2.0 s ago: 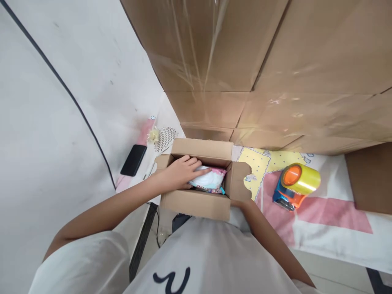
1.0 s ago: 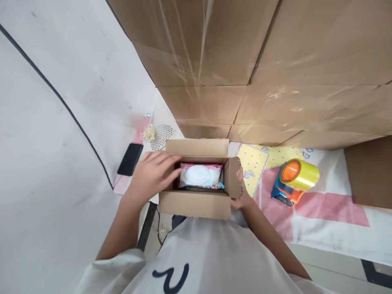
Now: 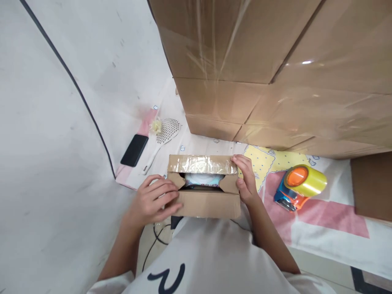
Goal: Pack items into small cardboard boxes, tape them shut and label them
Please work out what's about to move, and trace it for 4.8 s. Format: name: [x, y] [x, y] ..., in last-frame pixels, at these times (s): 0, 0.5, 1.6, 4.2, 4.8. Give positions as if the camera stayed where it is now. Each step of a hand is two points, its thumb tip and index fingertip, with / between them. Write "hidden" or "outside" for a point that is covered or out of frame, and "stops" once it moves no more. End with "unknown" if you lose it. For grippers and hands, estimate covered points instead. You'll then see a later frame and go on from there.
small cardboard box with glossy taped flaps: [203, 185] [204, 181] [203, 174] [199, 163] [199, 163]
orange and blue tape dispenser with yellow roll: [299, 187] [299, 187] [298, 187] [273, 196] [288, 194]
strip of clear tape: hidden hidden hidden [252, 212] [242, 205]
left hand: [180, 203]/[178, 196] [185, 205]/[186, 193] [211, 190]/[211, 177] [256, 213]/[253, 218] [239, 205]/[242, 192]
right hand: [239, 179]/[232, 159] [241, 178]/[238, 158] [327, 188]/[320, 189] [314, 185]/[287, 179] [296, 198]/[311, 190]

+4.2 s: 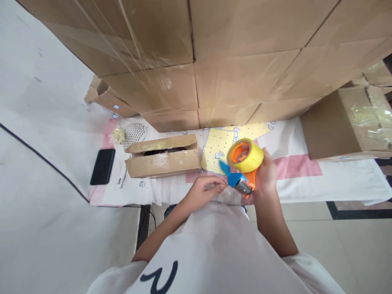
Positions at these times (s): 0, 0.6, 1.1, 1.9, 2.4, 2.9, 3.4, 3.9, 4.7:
orange and blue tape dispenser with yellow roll: [243, 166] [251, 160] [255, 156] stops
strip of clear tape: [225, 185] [215, 182] [189, 178] [158, 152] [159, 151] [160, 153] [163, 152] stops
left hand: [226, 185]/[226, 190] [209, 184]/[211, 171] [181, 179]/[173, 161] [149, 164]/[148, 147] [149, 165]/[150, 148] [170, 170]/[170, 163] [168, 171]/[168, 167] [165, 172]/[161, 168] [140, 171]/[134, 159]
right hand: [265, 144]/[246, 147] [251, 160]/[261, 150] [197, 169]/[201, 177] [168, 147]/[172, 149] [166, 149]/[163, 133] [166, 142]/[172, 135] [194, 148]/[192, 141] [218, 152]/[215, 150] [220, 157]/[216, 160]

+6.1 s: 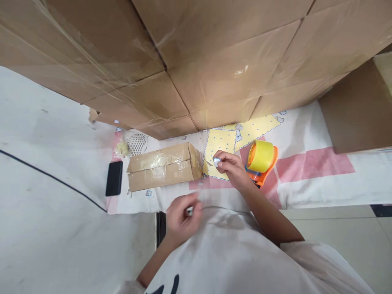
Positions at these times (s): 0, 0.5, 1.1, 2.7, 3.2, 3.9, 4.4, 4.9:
small white and blue label: [217, 162] [215, 170] [218, 163] [197, 164] [197, 164] hidden hidden hidden
right hand: [216, 164]/[218, 166] [217, 169]/[220, 173] [218, 162]/[222, 169] [202, 176]/[194, 166] [203, 176]/[194, 164] [188, 191]/[194, 145] unknown

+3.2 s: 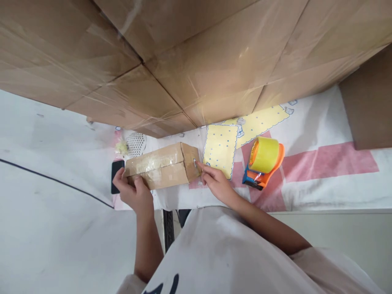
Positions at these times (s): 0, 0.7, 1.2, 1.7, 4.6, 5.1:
purple tissue pack: hidden hidden hidden hidden [87, 106] [107, 161]
left hand: [138, 178]/[123, 169] [137, 182]/[115, 172] [126, 181]/[125, 122] [149, 158]/[149, 146] [100, 106]/[84, 106] [101, 187]/[85, 190]
right hand: [202, 177]/[193, 164] [186, 192]/[191, 145] unknown

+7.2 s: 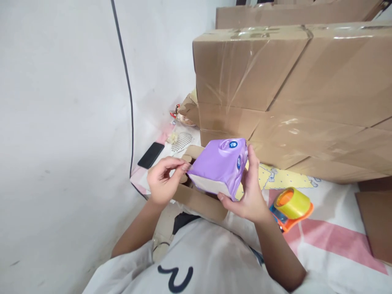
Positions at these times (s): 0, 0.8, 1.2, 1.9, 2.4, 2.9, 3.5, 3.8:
small cardboard box with notched flaps: [199, 194] [199, 194] [199, 194] [202, 190] [206, 183] [208, 183] [215, 182] [217, 183]
purple tissue pack: [219, 167] [214, 171] [208, 180] [210, 174] [204, 181] [206, 186] [211, 190] [225, 192]
left hand: [185, 165]/[183, 163] [169, 129]/[163, 125] [195, 174]/[204, 156] [194, 169]/[194, 161] [186, 171]/[187, 161] [188, 171]/[189, 163] [195, 171]/[196, 163] [196, 170]/[196, 163]
right hand: [217, 193]/[250, 145] [220, 197]/[238, 149] [226, 199]/[212, 154] [216, 190]/[206, 154] [207, 193]/[198, 168] [217, 194]/[210, 184] [225, 207]/[211, 200] [211, 199]/[203, 189]

